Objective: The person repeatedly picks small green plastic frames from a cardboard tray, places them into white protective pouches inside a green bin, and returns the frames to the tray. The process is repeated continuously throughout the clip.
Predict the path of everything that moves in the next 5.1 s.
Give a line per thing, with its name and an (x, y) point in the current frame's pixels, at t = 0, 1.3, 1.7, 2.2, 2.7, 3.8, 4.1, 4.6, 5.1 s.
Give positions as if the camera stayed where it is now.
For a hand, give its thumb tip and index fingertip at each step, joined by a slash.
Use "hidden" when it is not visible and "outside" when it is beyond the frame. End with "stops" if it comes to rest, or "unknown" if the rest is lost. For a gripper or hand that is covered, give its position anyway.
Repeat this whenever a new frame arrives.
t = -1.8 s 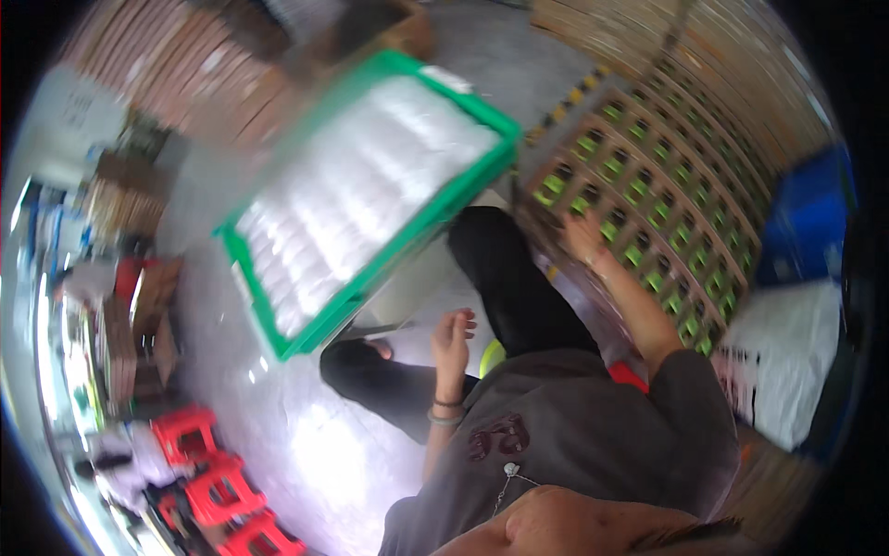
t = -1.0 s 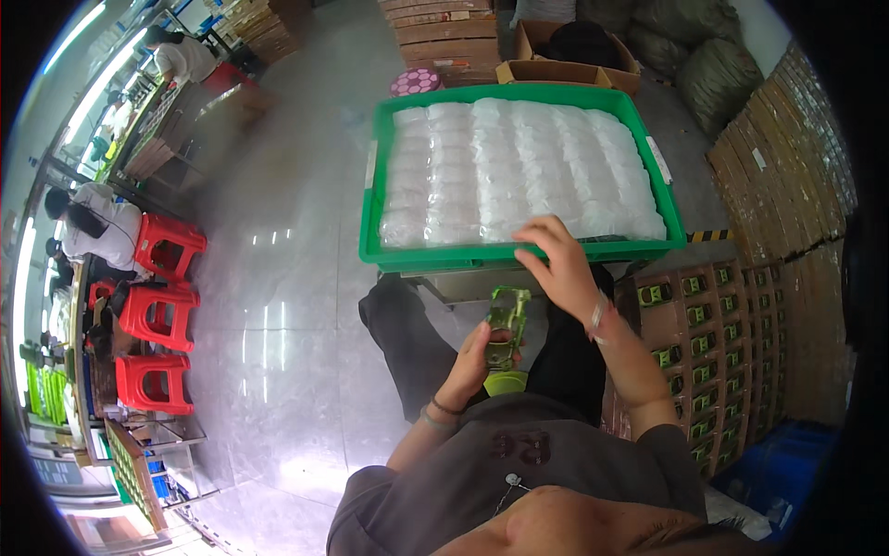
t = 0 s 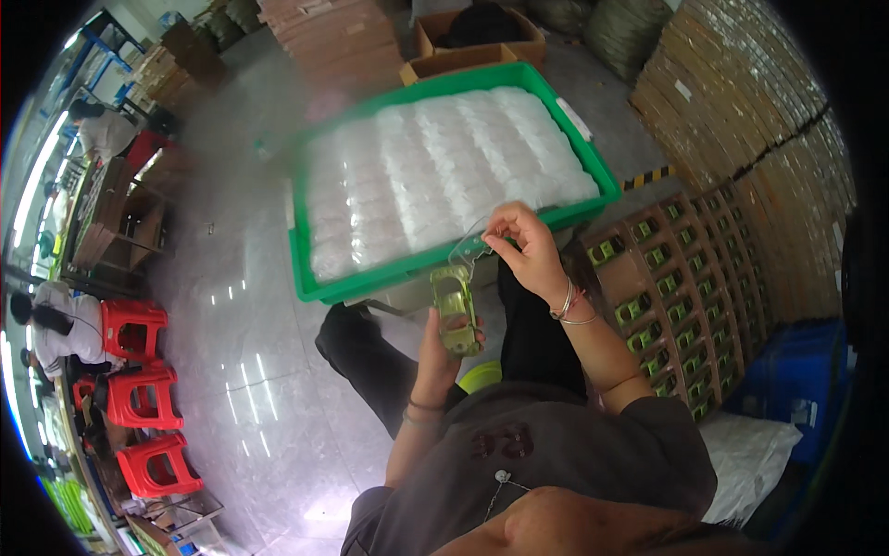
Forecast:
green toy car shell: (454, 310) (468, 314) (465, 313) (481, 306) (580, 299) (545, 310) (616, 281) (618, 278) (620, 274)
green toy car shell: (606, 250) (606, 250) (606, 250) (606, 250) (606, 250) (606, 250) (606, 250) (606, 252) (524, 350)
clear plastic window insert: (469, 247) (465, 308) hidden hidden hidden hidden hidden hidden hidden
left hand: (428, 307)/(468, 308) (458, 313)/(471, 311) (457, 310)/(461, 314) (484, 313)/(479, 308) (505, 322)/(508, 317) (548, 316)/(545, 300) (499, 320)/(498, 312) (481, 326)/(485, 322) (519, 347)/(514, 319)
right hand: (489, 236)/(490, 225) (473, 298)/(466, 287) (470, 306)/(471, 289) (486, 306)/(489, 304) (585, 292)/(591, 284) (560, 310)/(567, 301) (620, 285)/(626, 285) (604, 255)/(606, 241) (524, 342)/(506, 333)

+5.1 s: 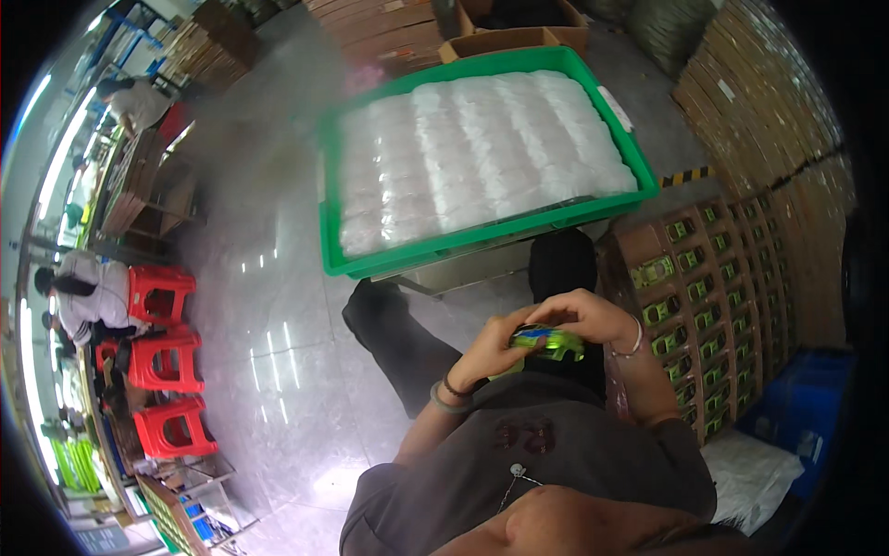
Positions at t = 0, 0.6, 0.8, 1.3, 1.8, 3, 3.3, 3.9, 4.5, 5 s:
green toy car shell: (546, 342) (457, 321) (455, 307) (453, 294) (465, 297) (482, 307) (481, 316) (520, 295) (640, 241) (640, 241)
clear plastic window insert: hidden hidden hidden (422, 142) (471, 283) (476, 300) hidden hidden hidden hidden
left hand: (542, 338)/(540, 308) (455, 326)/(465, 323) (453, 317)/(458, 318) (444, 304)/(460, 308) (431, 307)/(471, 306) (464, 306)/(487, 307) (473, 304)/(481, 308) (515, 300)/(512, 297) (502, 311)/(506, 308) (518, 319)/(517, 308)
right hand: (547, 333)/(530, 322) (408, 122)/(402, 122) (424, 116)/(410, 112) (456, 145)/(429, 131) (479, 260)/(470, 255) (483, 291)/(473, 278) (481, 299)/(473, 285) (523, 293)/(527, 294) (661, 277)/(663, 276) (674, 307)/(682, 295)

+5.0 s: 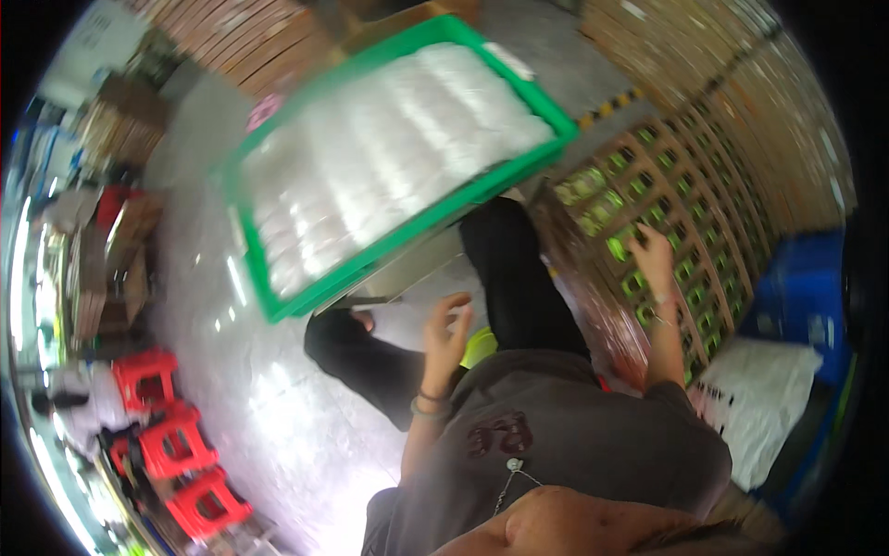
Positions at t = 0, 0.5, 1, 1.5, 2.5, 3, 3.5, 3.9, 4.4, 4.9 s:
green toy car shell: (626, 242) (430, 329) (397, 337) (400, 330) (402, 321) (406, 320) (407, 319) (413, 318) (419, 306) (507, 268)
clear plastic window insert: hidden hidden hidden (341, 104) (392, 319) (398, 309) (403, 312) hidden hidden hidden
left hand: (468, 308)/(465, 297) (427, 327)/(436, 317) (401, 334)/(409, 321) (401, 325)/(413, 315) (374, 331)/(408, 307) (379, 325)/(413, 306) (394, 316)/(416, 303) (403, 312)/(423, 311) (412, 304)/(417, 307) (497, 277)/(487, 265)
right hand: (632, 241)/(637, 226) (385, 246)/(381, 239) (300, 138)/(295, 136) (331, 92)/(327, 97) (399, 302)/(390, 297) (409, 296)/(398, 288) (417, 304)/(395, 293) (417, 299)/(401, 287) (427, 298)/(428, 291) (502, 267)/(506, 264)

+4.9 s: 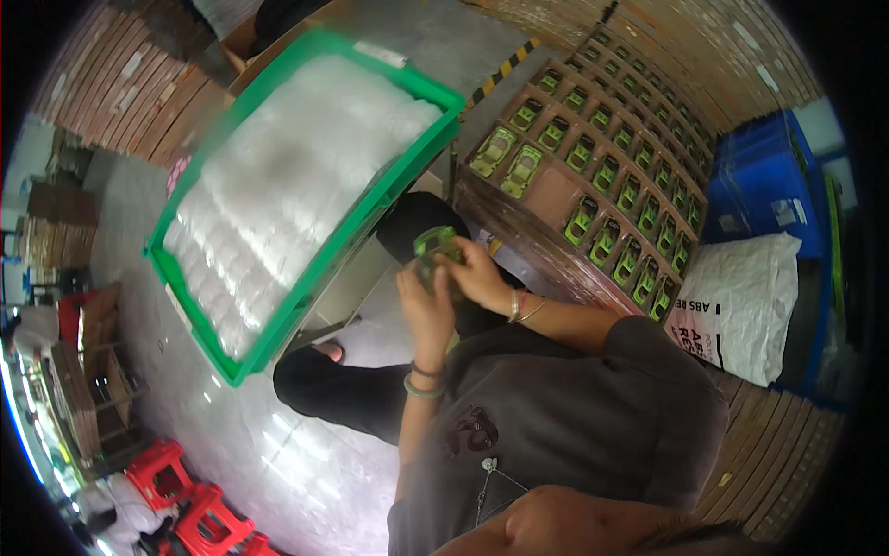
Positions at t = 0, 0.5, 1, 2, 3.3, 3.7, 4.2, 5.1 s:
green toy car shell: (439, 259) (550, 196) stops
green toy car shell: (581, 218) (579, 222) (583, 221) (465, 294) (425, 304) (423, 301) (416, 289) (400, 320)
left hand: (432, 270)/(419, 261) (419, 294)/(415, 285) (460, 232)/(432, 238) (457, 304)/(454, 288) (423, 306)/(425, 300) (421, 303)/(420, 296) (419, 296)/(418, 290) (406, 322)/(409, 320)
right hand: (436, 258)/(440, 253) (578, 217)/(587, 208) (583, 228)/(591, 213) (455, 108)/(448, 115) (403, 24)/(389, 28) (404, 25)/(390, 29) (403, 24)/(390, 28) (394, 16)/(390, 12)

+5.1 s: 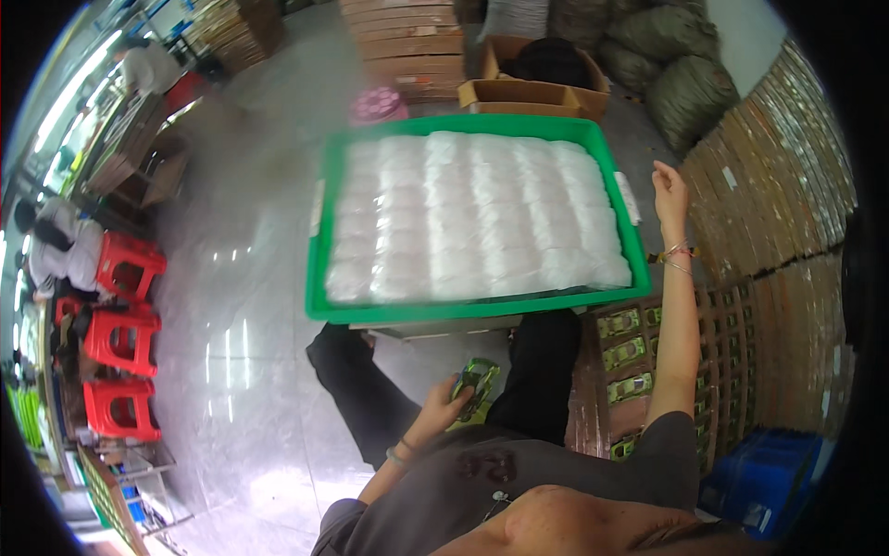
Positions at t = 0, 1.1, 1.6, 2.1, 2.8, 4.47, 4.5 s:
green toy car shell: (474, 388) (426, 373) (453, 363) (461, 369) (467, 376) (550, 365) (552, 364)
clear plastic window insert: hidden (435, 158) (485, 361) (461, 364) (466, 368) hidden hidden
left hand: (469, 390)/(469, 389) (409, 369)/(434, 364) (425, 350)/(462, 357) (432, 358)/(468, 361) (442, 363)/(473, 366) (546, 364)/(548, 363) (548, 365)/(549, 363)
right hand: (649, 172)/(647, 164) (450, 168)/(436, 164) (504, 359)/(509, 326) (475, 361)/(473, 352) (478, 358)/(473, 344) (553, 369)/(557, 367) (554, 370)/(558, 367)

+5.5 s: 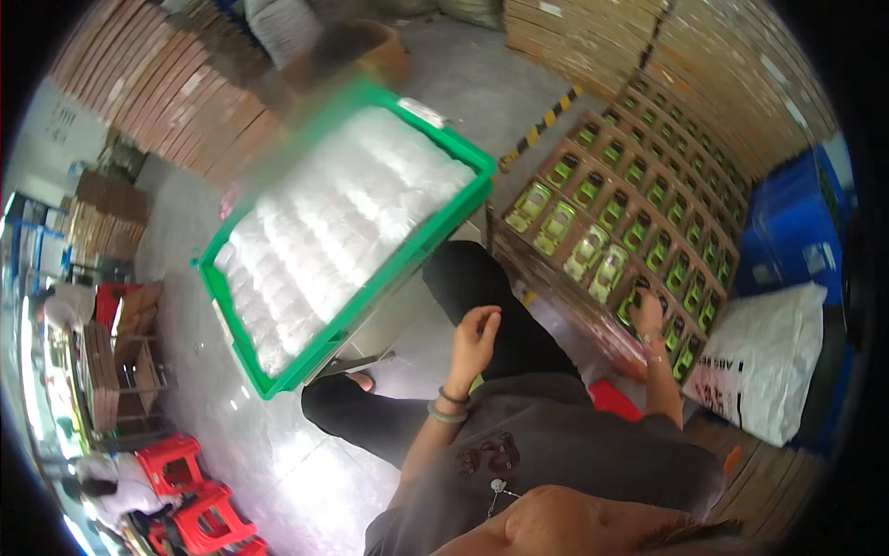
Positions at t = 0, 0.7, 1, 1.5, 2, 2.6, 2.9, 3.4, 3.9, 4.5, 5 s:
green toy car shell: (633, 302) (444, 350) (430, 359) (428, 359) (420, 362) (411, 359) (392, 370) (368, 386) (351, 400) (356, 369) (372, 366)
clear plastic window insert: hidden hidden hidden hidden hidden hidden hidden (276, 253) (267, 258) (343, 346) (371, 350)
left hand: (497, 316)/(496, 310) (445, 350)/(455, 342) (434, 360)/(439, 349) (433, 358)/(443, 351) (428, 360)/(434, 350) (426, 363)/(431, 352) (410, 370)/(416, 361) (389, 379)/(392, 371) (364, 386)/(376, 372) (351, 367)/(378, 340) (360, 364)/(390, 338)
right hand: (632, 308)/(638, 290) (454, 148)/(448, 150) (442, 97)/(440, 103) (447, 71)/(436, 69) (448, 69)/(438, 68) (421, 68)/(418, 60) (268, 234)/(263, 230) (281, 254)/(271, 245) (275, 250)/(258, 247) (358, 336)/(347, 330) (375, 338)/(364, 335)

